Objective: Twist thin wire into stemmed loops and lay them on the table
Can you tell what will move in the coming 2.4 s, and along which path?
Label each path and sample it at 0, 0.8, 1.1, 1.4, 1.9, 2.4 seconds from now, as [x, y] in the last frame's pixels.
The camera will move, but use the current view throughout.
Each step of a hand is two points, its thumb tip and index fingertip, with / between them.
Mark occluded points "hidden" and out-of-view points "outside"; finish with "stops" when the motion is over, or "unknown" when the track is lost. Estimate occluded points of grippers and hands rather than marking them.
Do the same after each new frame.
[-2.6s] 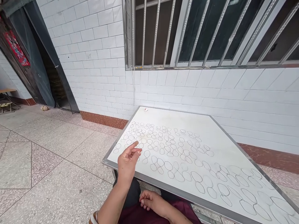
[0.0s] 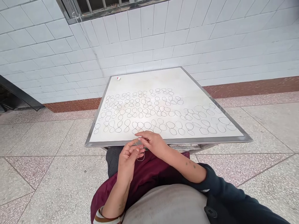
thin wire loop: [140, 151] [135, 151] [133, 151] stops
left hand: [139, 147]/[138, 140] [133, 146]/[128, 140] [129, 147]/[124, 141] stops
right hand: [140, 138]/[134, 136] [136, 148]/[135, 143] [135, 150]/[135, 150] [135, 149]/[136, 150] [135, 149]/[136, 150] [133, 149]/[135, 153]

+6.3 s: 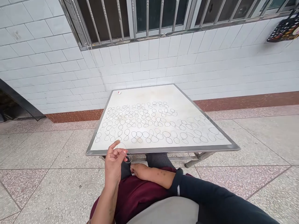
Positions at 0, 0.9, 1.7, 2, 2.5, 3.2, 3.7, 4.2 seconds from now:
thin wire loop: [128, 156] [136, 154] [137, 160] [138, 160] [139, 162] [136, 157] [136, 157] [134, 156]
left hand: [127, 150]/[120, 142] [137, 150]/[132, 143] [137, 152]/[134, 146] [140, 155]/[134, 145] [141, 157]/[135, 147] [137, 157]/[131, 148] [135, 158]/[130, 149] [134, 159]/[129, 149]
right hand: [134, 175]/[133, 176] [136, 153]/[136, 151] [137, 152]/[137, 153] [137, 151]/[139, 154] [137, 151]/[139, 156] [136, 153]/[137, 156] stops

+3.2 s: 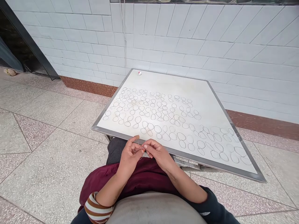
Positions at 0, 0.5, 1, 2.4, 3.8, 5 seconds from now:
thin wire loop: [143, 148] [142, 148] [141, 146] [134, 147] [129, 138] [124, 147]
left hand: [145, 149]/[139, 137] [142, 149]/[138, 138] [140, 149]/[137, 137] [134, 146]/[129, 137] [130, 136]/[126, 126] [119, 135]/[110, 125]
right hand: [144, 145]/[143, 147] [145, 145]/[143, 147] [145, 145]/[142, 145] [136, 147]/[135, 149] [131, 144]/[129, 146] [132, 157]/[132, 160]

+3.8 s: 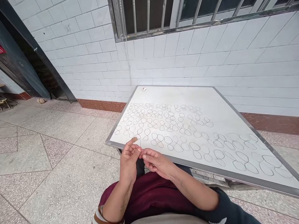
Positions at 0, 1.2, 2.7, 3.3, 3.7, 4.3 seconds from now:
thin wire loop: [141, 149] [137, 159] [149, 172] [150, 168] [151, 165] [151, 161]
left hand: [141, 147]/[137, 139] [131, 147]/[123, 139] [146, 159]/[137, 143] [148, 157]/[140, 142] [148, 156]/[139, 141] [150, 161]/[143, 145]
right hand: [143, 155]/[141, 158] [145, 169]/[146, 172] [145, 156]/[146, 159] [147, 151]/[149, 153] [147, 151]/[148, 156] [150, 154]/[149, 156]

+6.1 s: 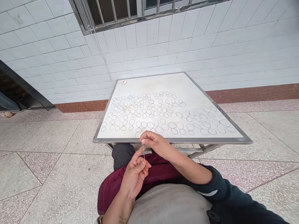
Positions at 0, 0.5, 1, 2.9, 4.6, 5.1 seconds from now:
thin wire loop: [144, 153] [145, 146] [143, 149] [182, 90] stops
right hand: [141, 140]/[143, 142] [144, 134]/[143, 136] [142, 143]/[141, 142] [183, 90]/[184, 91] [212, 115]/[208, 116] [183, 99]/[185, 98]

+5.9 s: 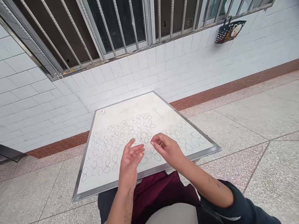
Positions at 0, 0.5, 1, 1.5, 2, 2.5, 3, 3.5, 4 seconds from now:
thin wire loop: [149, 144] [141, 159] [137, 163] [129, 166] [124, 172] [119, 171] [119, 174] [122, 167] [120, 171]
left hand: [141, 149]/[134, 139] [139, 161]/[130, 148] [127, 162]/[118, 152] [127, 163]/[119, 153] [118, 166]/[111, 158] [114, 167]/[105, 159] [115, 167]/[106, 159] [120, 166]/[111, 160] [117, 164]/[109, 159]
right hand: [153, 143]/[153, 144] [147, 158]/[143, 159] [147, 157]/[148, 160] [141, 176]/[135, 172] [139, 177]/[136, 180] [142, 183]/[132, 182] [140, 192]/[130, 187] [127, 173]/[128, 174] [129, 174]/[126, 174]

